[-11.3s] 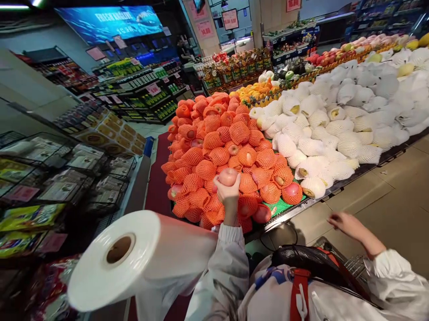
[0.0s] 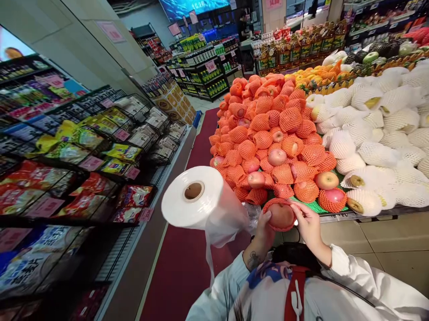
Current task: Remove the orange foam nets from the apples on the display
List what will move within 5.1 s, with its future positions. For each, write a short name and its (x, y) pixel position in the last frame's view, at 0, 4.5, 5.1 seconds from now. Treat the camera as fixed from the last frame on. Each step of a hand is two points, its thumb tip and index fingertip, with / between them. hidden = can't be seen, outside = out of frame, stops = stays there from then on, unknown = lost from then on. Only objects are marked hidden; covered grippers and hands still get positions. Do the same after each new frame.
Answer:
red apple: (280, 216) (291, 207) (291, 207)
left hand: (270, 212)/(275, 205) (286, 181)/(264, 173) (275, 218)/(267, 207)

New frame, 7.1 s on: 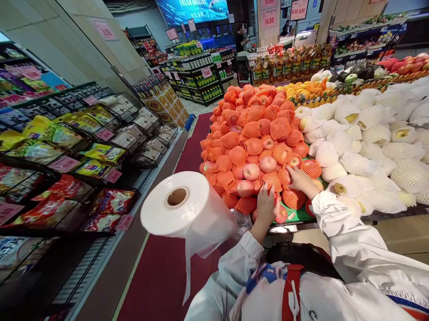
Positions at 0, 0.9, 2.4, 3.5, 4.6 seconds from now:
pink-red apple: (294, 198) (301, 179) (288, 172) stops
orange foam net: (294, 198) hidden (275, 198) stops
pink-yellow apple: hidden (269, 196) (269, 181) (271, 187) (270, 187)
orange foam net: hidden (269, 196) (272, 184) (276, 185) (272, 200)
right hand: (289, 186)/(285, 168) (291, 190)/(304, 175) (274, 181)/(271, 181) (283, 183)/(280, 181) (279, 195)/(273, 178)

